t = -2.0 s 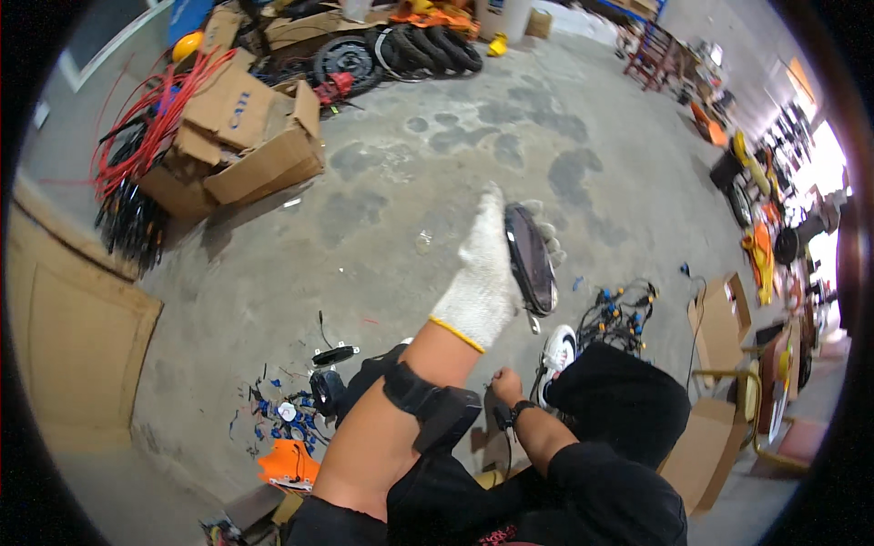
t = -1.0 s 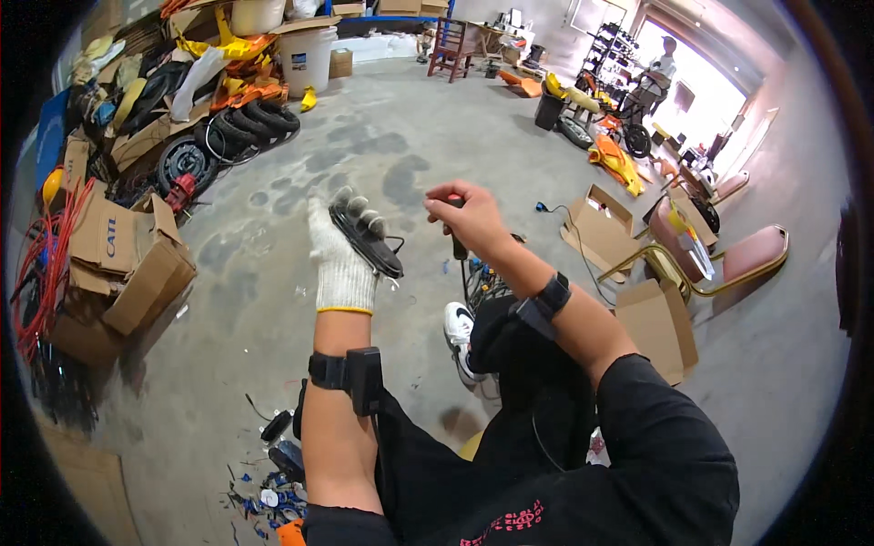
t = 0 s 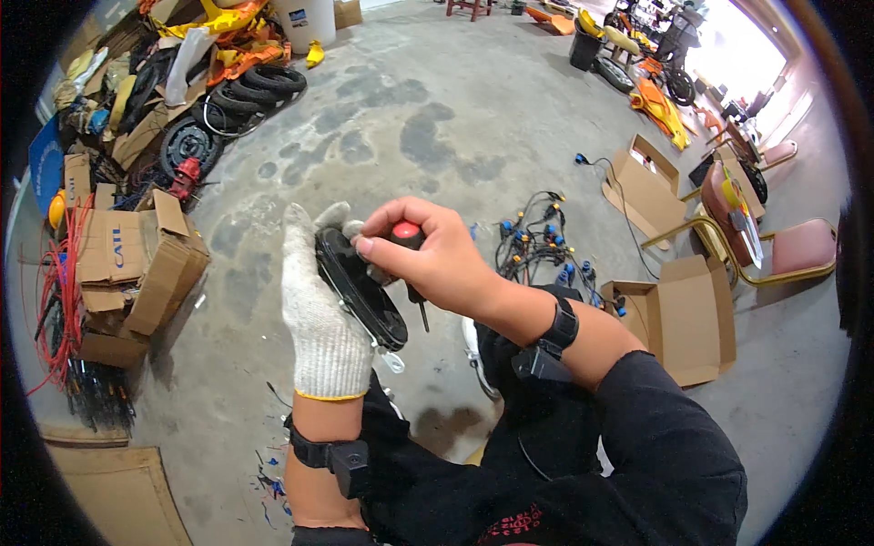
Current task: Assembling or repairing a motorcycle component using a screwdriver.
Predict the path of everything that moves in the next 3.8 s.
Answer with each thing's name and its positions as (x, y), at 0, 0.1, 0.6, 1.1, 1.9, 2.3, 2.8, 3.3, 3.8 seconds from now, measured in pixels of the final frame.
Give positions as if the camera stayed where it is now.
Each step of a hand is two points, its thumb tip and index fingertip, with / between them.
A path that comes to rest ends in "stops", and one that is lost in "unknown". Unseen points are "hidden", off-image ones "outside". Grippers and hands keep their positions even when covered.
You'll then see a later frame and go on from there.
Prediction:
black oval motorcycle display with metal bracket: (361, 289) (365, 290) (375, 305) (346, 292) (366, 264) (370, 260) (363, 260) (346, 264) (354, 266)
black and red screwdriver: (412, 276) (418, 276) (407, 257) (391, 250) (408, 246) (410, 259) (404, 275) (401, 284) (461, 215)
left hand: (287, 218)/(339, 215) (292, 217)/(345, 216) (312, 234)/(353, 234) (287, 222)/(328, 226) (305, 199)/(347, 200) (307, 201)/(351, 195) (307, 204)/(344, 203) (284, 213)/(321, 212) (284, 214)/(324, 210)
right hand: (368, 246)/(367, 237) (373, 251)/(372, 241) (388, 267)/(382, 250) (371, 261)/(368, 247) (378, 259)/(374, 245) (384, 266)/(374, 255) (378, 273)/(366, 263) (379, 292)/(350, 269) (486, 120)/(476, 135)

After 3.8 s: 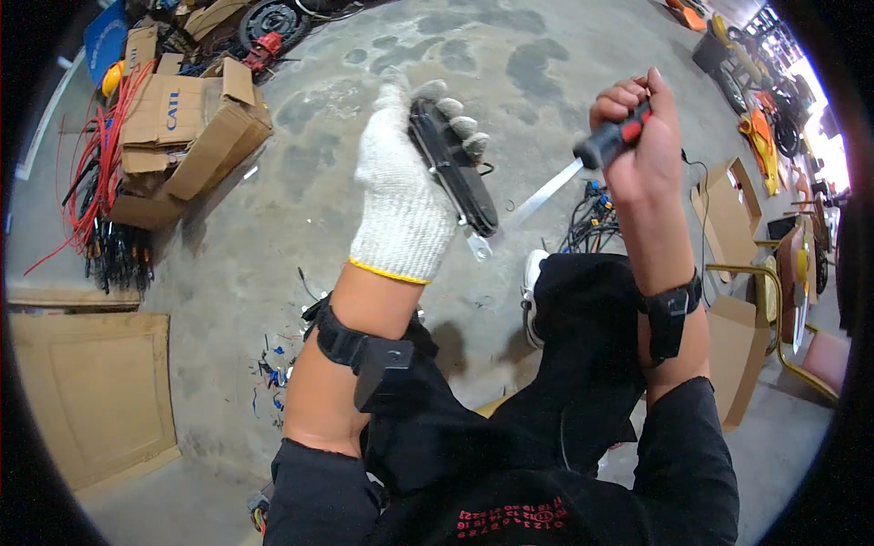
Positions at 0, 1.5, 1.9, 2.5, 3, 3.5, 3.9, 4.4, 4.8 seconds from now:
black oval motorcycle display with metal bracket: (453, 167) (457, 169) (458, 169) (448, 170) (401, 180) (396, 190) (400, 191) (387, 189) (384, 187)
black and red screwdriver: (590, 154) (567, 112) (567, 112) (574, 113) (516, 147) (521, 154) (517, 145) (516, 146) (512, 151)
left hand: (384, 84)/(435, 91) (386, 90)/(440, 93) (385, 91)/(444, 91) (381, 87)/(434, 94) (348, 95)/(381, 105) (350, 100)/(384, 102) (355, 100)/(390, 104) (336, 101)/(375, 102) (335, 103)/(371, 106)
right hand: (649, 68)/(634, 77) (613, 81)/(634, 64) (610, 80)/(630, 65) (634, 86)/(658, 55) (597, 101)/(569, 115) (614, 111)/(577, 97) (610, 101)/(571, 97) (630, 108)/(584, 97) (610, 119)/(580, 93)

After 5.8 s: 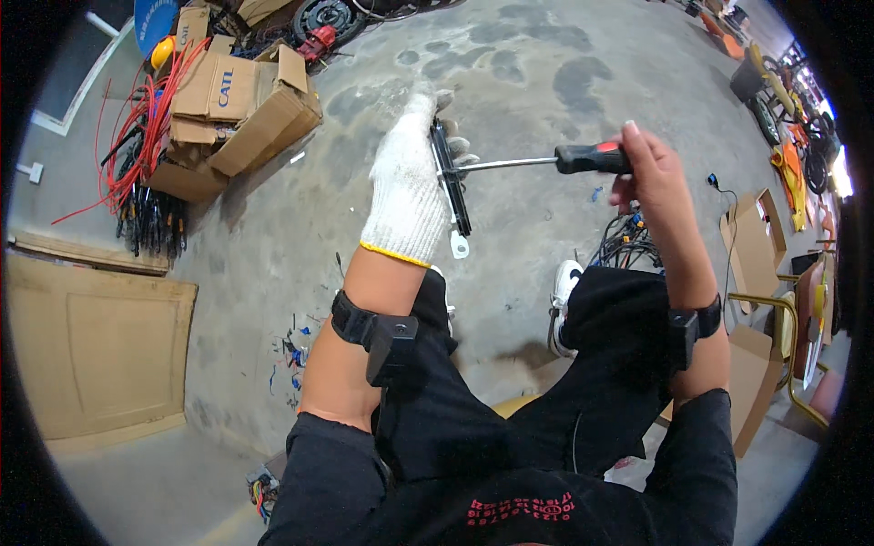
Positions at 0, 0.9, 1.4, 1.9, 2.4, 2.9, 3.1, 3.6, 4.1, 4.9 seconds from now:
right hand: (622, 129)/(607, 141) (620, 132)/(603, 148) (629, 127)/(605, 134) (636, 134)/(614, 128) (649, 133)/(629, 105) (646, 145)/(629, 102) (637, 134)/(617, 132) (634, 129)/(616, 150) (633, 136)/(611, 139) (654, 140)/(632, 112)

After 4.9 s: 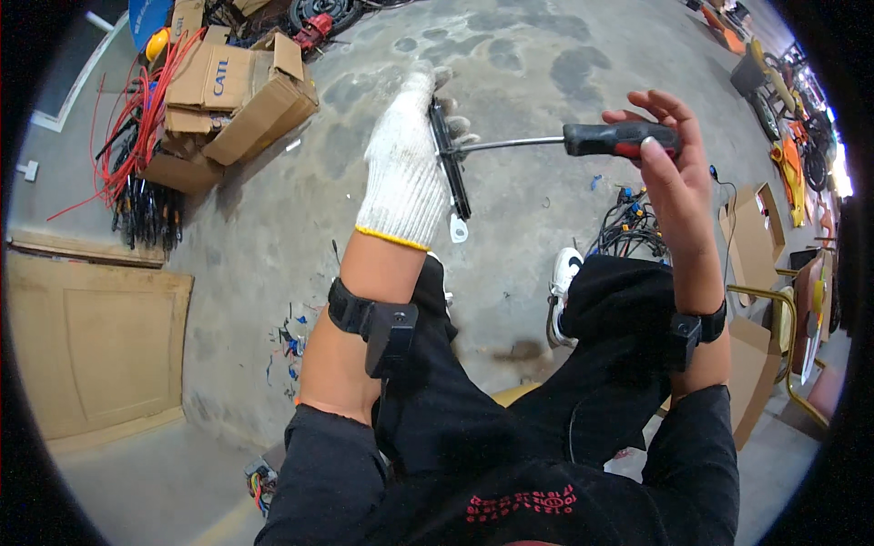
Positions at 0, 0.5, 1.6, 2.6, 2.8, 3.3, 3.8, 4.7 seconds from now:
black oval motorcycle display with metal bracket: (451, 158) (460, 160) (488, 201) (484, 217) (483, 168) (460, 136) stops
black and red screwdriver: (568, 139) (581, 128) hidden hidden hidden (575, 169) (557, 214) (551, 178)
left hand: (414, 73)/(445, 80) (431, 67)/(454, 77) (427, 81)/(450, 103) (415, 86)/(438, 100) (418, 81)/(441, 94) (399, 68)/(438, 68) (390, 60)/(436, 58) (393, 68)/(433, 67)
right hand: (657, 122)/(635, 95) (652, 125)/(643, 86) (528, 244)/(530, 247) (505, 295)/(512, 294) (513, 278)/(518, 280) (542, 110)/(544, 111) (505, 141)/(496, 135) (512, 182)/(510, 169)

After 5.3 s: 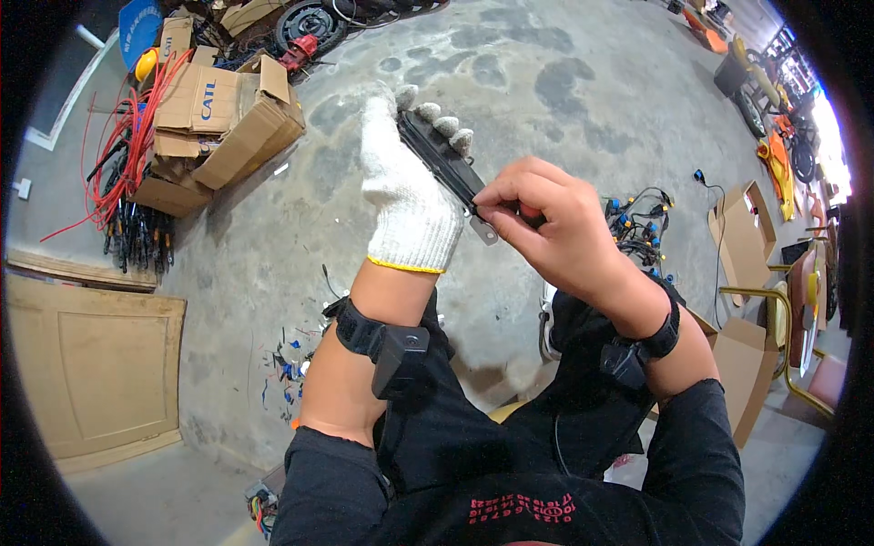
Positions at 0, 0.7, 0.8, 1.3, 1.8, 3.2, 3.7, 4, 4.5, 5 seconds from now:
black oval motorcycle display with metal bracket: (442, 160) (427, 158) (418, 160) (447, 146) (516, 123) (436, 129) (458, 132) (443, 134) (453, 120) (453, 124)
black and red screwdriver: (530, 216) (518, 223) (504, 229) (513, 188) (566, 171) (536, 158) (575, 165) (552, 149) (575, 119) hidden
left hand: (372, 96)/(410, 98) (355, 111)/(390, 106) (345, 110)/(383, 108) (372, 108)/(403, 111) (395, 124)/(403, 131) (439, 102)/(454, 105) (472, 113)/(491, 121) (423, 98)/(458, 112) (406, 90)/(465, 102) (406, 94)/(464, 107)
right hand: (496, 212)/(488, 203) (481, 229)/(477, 203) (469, 240)/(461, 205) (490, 184)/(489, 149) (548, 162)/(548, 134) (507, 156)/(494, 131) (665, 97)/(646, 111) (603, 106)/(621, 64) (621, 89)/(638, 72) unknown

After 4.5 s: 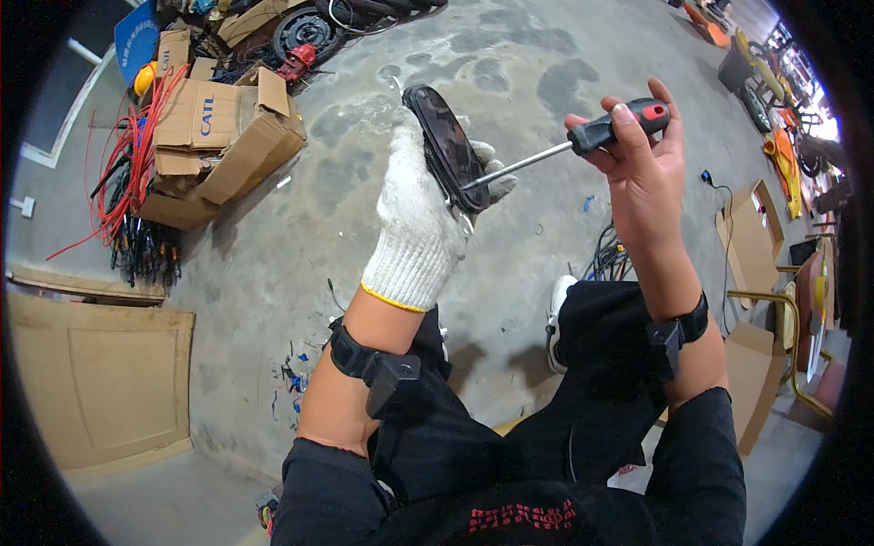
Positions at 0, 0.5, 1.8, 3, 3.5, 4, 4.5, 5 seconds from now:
black oval motorcycle display with metal bracket: (447, 147) (447, 151) (428, 149) (387, 174) stops
black and red screwdriver: (576, 141) hidden (564, 156) (516, 195) (511, 195) (511, 197) (518, 192) (523, 191)
left hand: (395, 118)/(459, 125) (395, 121)/(458, 131) (389, 121)/(431, 134) (350, 142)/(381, 156) (351, 140)/(386, 159) stops

